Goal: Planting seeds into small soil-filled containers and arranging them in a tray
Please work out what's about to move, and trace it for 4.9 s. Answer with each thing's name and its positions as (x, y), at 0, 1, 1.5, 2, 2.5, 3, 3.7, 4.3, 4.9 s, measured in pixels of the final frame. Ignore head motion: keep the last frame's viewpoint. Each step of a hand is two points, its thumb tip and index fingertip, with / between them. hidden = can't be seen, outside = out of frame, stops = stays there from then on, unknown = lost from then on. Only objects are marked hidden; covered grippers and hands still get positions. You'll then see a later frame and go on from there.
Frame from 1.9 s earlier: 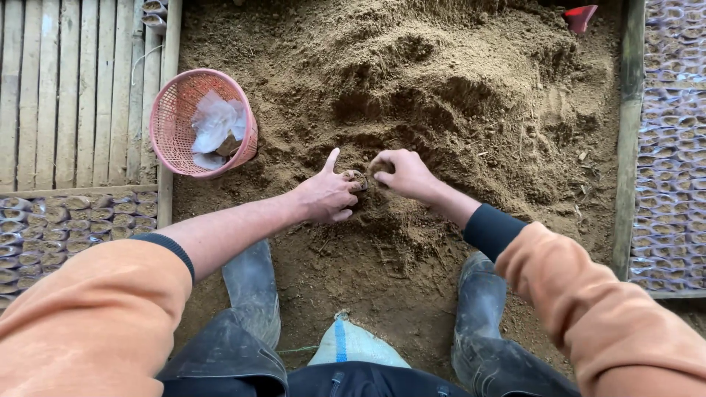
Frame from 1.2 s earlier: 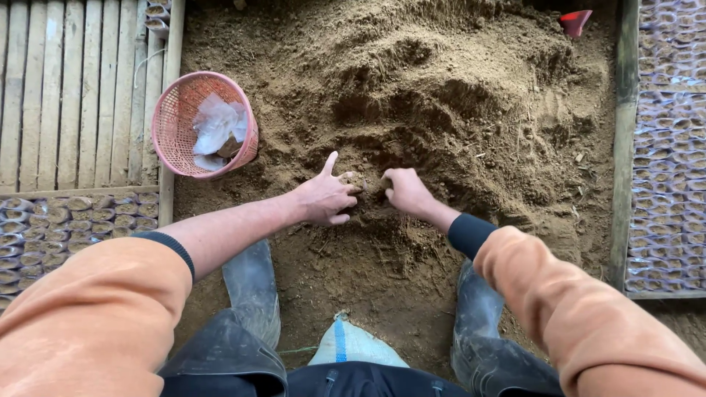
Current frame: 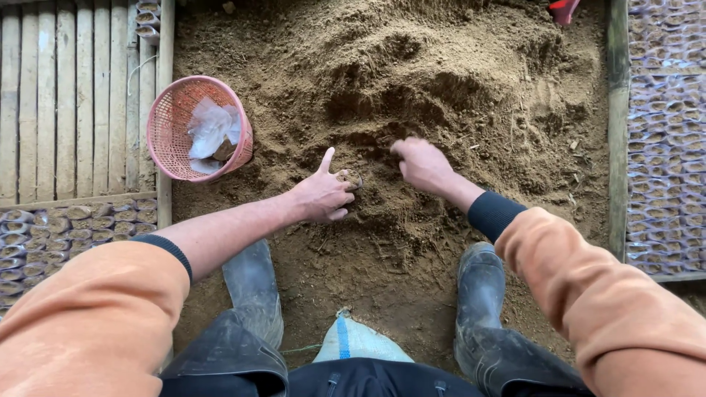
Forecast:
left hand: (342, 210)/(342, 199) (345, 211)/(332, 205) (356, 220)/(354, 206) (347, 219)/(347, 209) (345, 219)/(344, 209) (345, 216)/(345, 208) (354, 213)/(347, 207) (361, 210)/(352, 203) (349, 217)/(344, 202)
right hand: (405, 165)/(394, 157) (375, 192)/(366, 185) (345, 168)/(338, 164) (373, 164)/(373, 161) (366, 160)/(373, 173) (366, 166)/(367, 151) (353, 153)/(362, 159) (351, 165)/(361, 165) (353, 185)/(344, 177)

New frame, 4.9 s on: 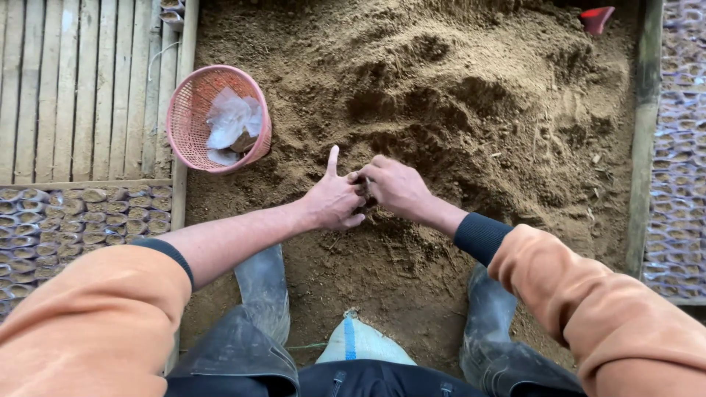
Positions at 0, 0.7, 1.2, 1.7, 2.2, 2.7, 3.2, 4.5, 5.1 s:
small soil-filled plastic bag: (361, 187) (363, 185) (366, 181) (365, 182) (365, 181) (361, 184) (363, 187) (376, 187) (422, 166)
left hand: (365, 216)/(361, 201) (374, 210)/(368, 201) (365, 210)/(361, 200) (367, 211)/(362, 202) (360, 213)/(359, 202) (356, 217)/(357, 205) (359, 218)/(358, 205) (377, 188)/(374, 196) (407, 169)/(385, 174)
right hand: (372, 184)/(363, 175) (368, 182)/(359, 162) (395, 193)/(391, 174) (369, 177)/(361, 173) (402, 195)/(398, 189) (373, 173)/(362, 171) (377, 184)/(366, 181) (386, 182)/(379, 188) (434, 170)/(422, 168)

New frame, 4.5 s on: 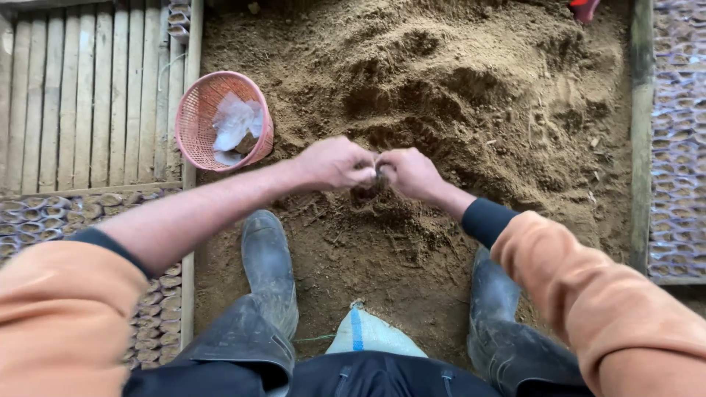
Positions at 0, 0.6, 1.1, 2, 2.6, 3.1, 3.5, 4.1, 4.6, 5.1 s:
small soil-filled plastic bag: (375, 174) (416, 148) (404, 162) (390, 155) (346, 146) (337, 146) (363, 151) (378, 148) (376, 146) (381, 143)
left hand: (375, 173)/(373, 182) (396, 145)/(377, 153) (372, 130)/(411, 148) (368, 131)/(396, 143) (324, 125)/(351, 131) (321, 125)/(343, 135) (350, 134)/(367, 142) (361, 134)/(380, 138) (362, 132)/(385, 140) (366, 129)/(392, 135)
right hand: (384, 170)/(379, 177) (427, 151)/(416, 150) (420, 164)/(407, 160) (389, 167)/(386, 147) (403, 131)/(402, 119) (407, 170)/(407, 157) (432, 138)/(419, 139) (402, 141)/(405, 110) (377, 157)/(372, 139) (394, 157)/(388, 128)

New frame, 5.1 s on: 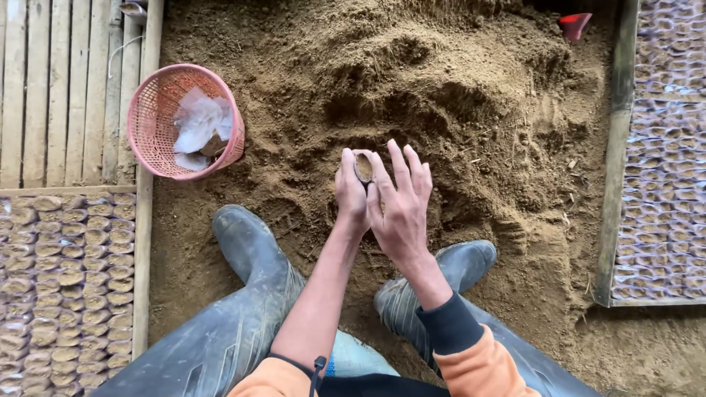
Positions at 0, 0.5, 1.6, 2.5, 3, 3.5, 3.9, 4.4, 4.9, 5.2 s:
left hand: (347, 152)/(374, 159) (339, 156)/(370, 168) (342, 150)/(372, 169) (342, 149)/(375, 169) (344, 152)/(377, 169) (353, 157)/(376, 178) (358, 155)/(377, 175) (352, 153)/(374, 174) (349, 153)/(376, 170) (347, 151)/(376, 169)
right hand: (376, 186)/(371, 156) (381, 195)/(358, 171) (399, 184)/(378, 160) (375, 184)/(372, 181) (380, 189)/(360, 169) (379, 198)/(366, 183) (384, 196)/(366, 172) (385, 194)/(366, 172) (383, 194)/(366, 177) (384, 191)/(362, 171)

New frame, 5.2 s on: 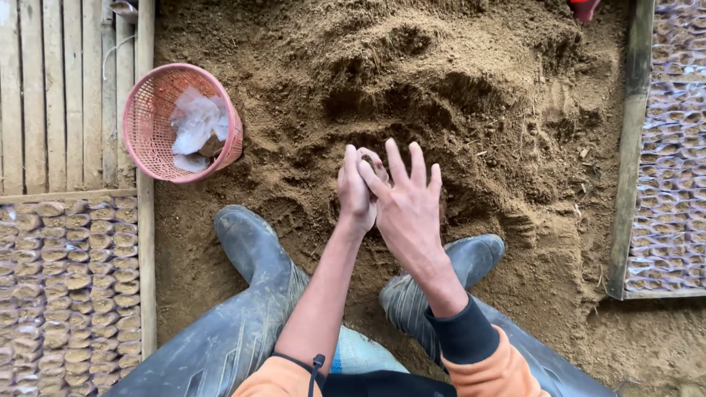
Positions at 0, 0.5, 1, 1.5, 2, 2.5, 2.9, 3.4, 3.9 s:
small soil-filled plastic bag: (367, 165) (319, 160) (329, 162) (361, 166) (363, 169) (333, 160) (336, 160) (352, 165) (358, 168)
left hand: (347, 147)/(378, 164) (304, 140)/(327, 146) (315, 140)/(335, 150) (342, 147)/(368, 157) (346, 151)/(371, 161) (320, 143)/(344, 154) (326, 145)/(345, 155) (339, 150)/(362, 160) (344, 151)/(370, 160)
right hand: (386, 187)/(363, 167) (358, 211)/(360, 183) (402, 181)/(406, 165) (384, 179)/(389, 134) (376, 188)/(361, 162) (377, 196)/(388, 173) (404, 178)/(403, 165) (390, 176)/(395, 134) (369, 192)/(357, 159)

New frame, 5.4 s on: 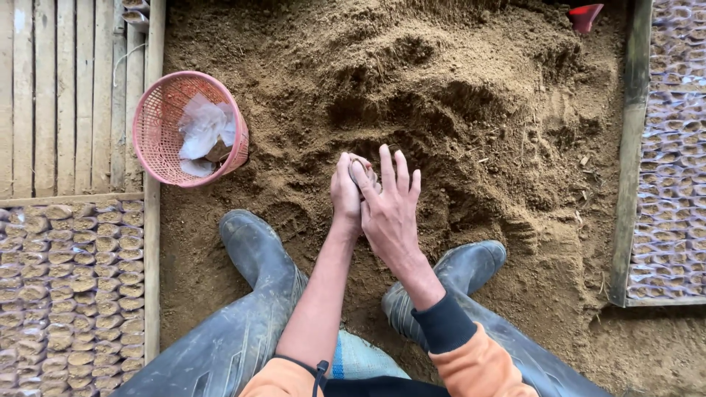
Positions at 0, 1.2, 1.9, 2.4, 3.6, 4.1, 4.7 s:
right hand: (372, 196)/(355, 166) (369, 196)/(354, 169) (373, 190)/(367, 155) (375, 198)/(353, 169) (379, 194)/(356, 168) (379, 197)/(358, 162) (376, 201)/(359, 178)

